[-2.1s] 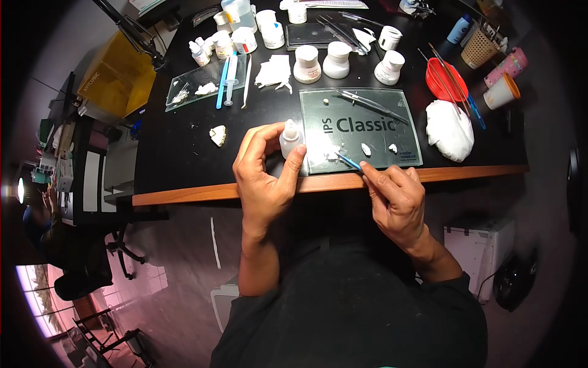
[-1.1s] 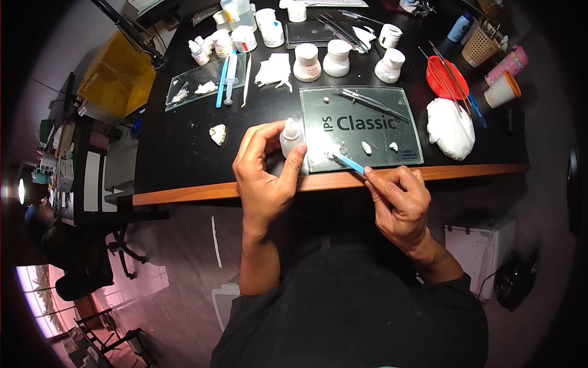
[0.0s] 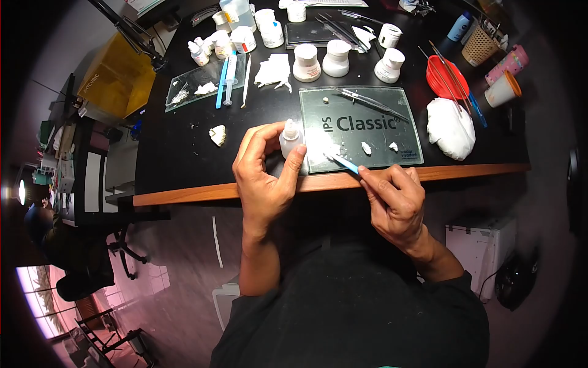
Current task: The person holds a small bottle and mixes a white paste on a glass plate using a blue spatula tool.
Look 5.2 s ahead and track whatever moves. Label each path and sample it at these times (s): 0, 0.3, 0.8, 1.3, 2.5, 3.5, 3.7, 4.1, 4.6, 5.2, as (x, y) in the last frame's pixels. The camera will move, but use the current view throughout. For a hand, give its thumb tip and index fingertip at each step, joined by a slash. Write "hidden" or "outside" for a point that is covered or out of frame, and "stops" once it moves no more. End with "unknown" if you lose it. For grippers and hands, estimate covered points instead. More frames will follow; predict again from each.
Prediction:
blue plastic spatula: (361, 173) (363, 173) (364, 172) (363, 171) (371, 162) (363, 168) (366, 167) (364, 168) (367, 166) (362, 171)
right hand: (364, 181)/(360, 168) (366, 183)/(363, 169) (367, 181)/(364, 168) (365, 179)/(363, 167) (371, 169)/(372, 156) (364, 176)/(365, 162) (367, 174)/(368, 160) (364, 175)/(364, 160) (367, 177)/(367, 161) (362, 177)/(362, 161)

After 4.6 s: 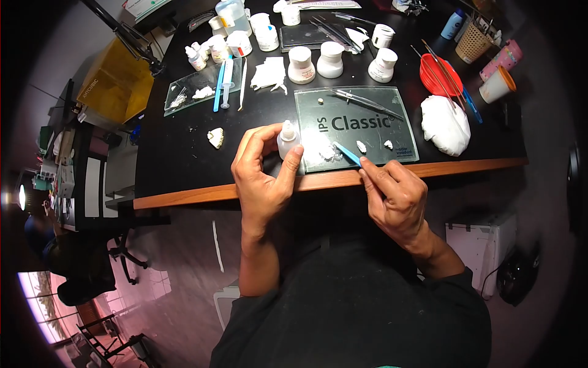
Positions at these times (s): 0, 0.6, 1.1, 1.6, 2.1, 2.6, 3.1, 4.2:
blue plastic spatula: (362, 164) (358, 169) (363, 163) (364, 164) (362, 165) (361, 165) (445, 122) (479, 82)
right hand: (362, 175)/(362, 159) (358, 175)/(357, 159) (365, 172)/(364, 158) (364, 170)/(365, 156) (360, 176)/(359, 159) (366, 179)/(361, 160) (453, 127)/(451, 113) (482, 81)/(480, 80)

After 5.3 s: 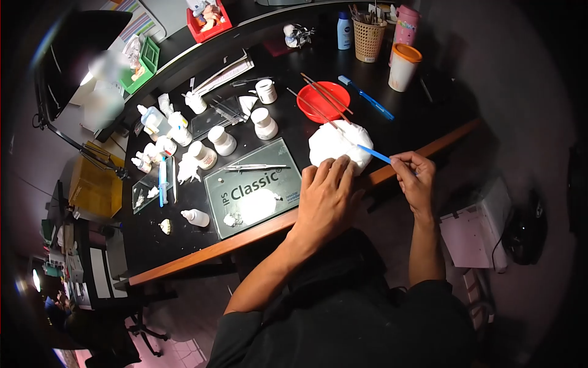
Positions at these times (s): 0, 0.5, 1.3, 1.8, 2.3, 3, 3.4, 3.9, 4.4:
small translucent dropper bottle: (197, 218) (197, 218) (197, 218) (196, 216) (197, 217) (193, 227) (193, 227) (207, 233) (207, 234)
blue plastic spatula: (380, 156) (389, 153) (326, 181) (295, 198) (285, 211) (275, 215) (271, 221) (288, 214) (296, 217)
left hand: (356, 193)/(352, 163) (359, 195)/(349, 165) (222, 261)/(213, 261) (202, 218)/(171, 204) (204, 217)/(189, 208) (198, 226)/(187, 215) (200, 228)/(188, 218) (212, 236)/(196, 226) (215, 235)/(198, 227)
right hand: (393, 158)/(390, 160) (392, 157)/(391, 151) (336, 190)/(334, 176) (301, 204)/(299, 198) (293, 217)/(290, 212) (285, 218)/(280, 213) (282, 223)/(278, 221) (295, 220)/(291, 218) (304, 222)/(299, 219)

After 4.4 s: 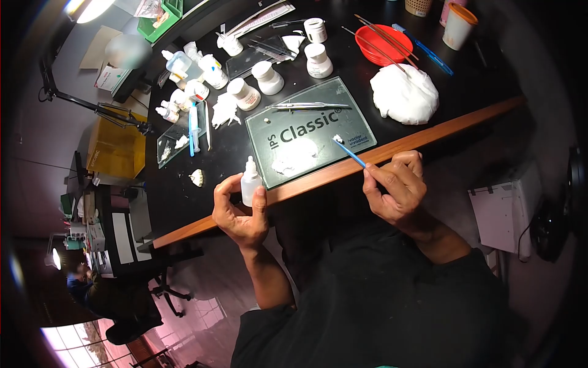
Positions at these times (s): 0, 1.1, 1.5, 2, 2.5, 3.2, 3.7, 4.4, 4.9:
small translucent dropper bottle: (251, 183) (255, 183) (258, 183) (288, 175) (292, 175) (293, 174) (271, 172) stops
blue plastic spatula: (362, 164) (335, 172) (341, 162) (355, 140) (355, 141) (354, 143) (344, 155) stops
left hand: (261, 184)/(240, 175) (262, 185)/(244, 174) (267, 184)/(249, 171) (296, 179)/(282, 161) (299, 181)/(287, 161) (298, 180)/(286, 160) (281, 174)/(264, 159) stops
right hand: (369, 171)/(367, 166) (340, 181)/(338, 173) (350, 168)/(351, 162) (362, 142)/(363, 138) (361, 143)/(361, 138) (360, 145)/(359, 141) (354, 157)/(352, 154) (355, 160)/(352, 158) (356, 161)/(353, 159)

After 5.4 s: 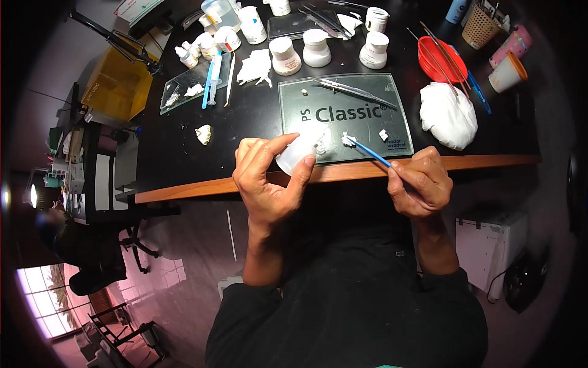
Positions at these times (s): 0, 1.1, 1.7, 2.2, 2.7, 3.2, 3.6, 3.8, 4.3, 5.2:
small translucent dropper bottle: (299, 152) (301, 155) (309, 159) (318, 159) (318, 159) (302, 146) (297, 147) (296, 149) stops
left hand: (306, 157)/(293, 136) (311, 160)/(298, 140) (316, 165)/(306, 143) (325, 166)/(318, 144) (325, 166)/(318, 144) (316, 151)/(302, 130) (311, 153)/(292, 132) (309, 156)/(291, 133) stops
right hand: (391, 168)/(394, 168) (389, 168)/(393, 167) (390, 167)/(392, 166) (394, 168)/(397, 164) (394, 167)/(398, 162) (393, 163)/(395, 159) (394, 163)/(394, 158) (391, 164)/(393, 156) (385, 165)/(389, 153) (378, 170)/(381, 160)

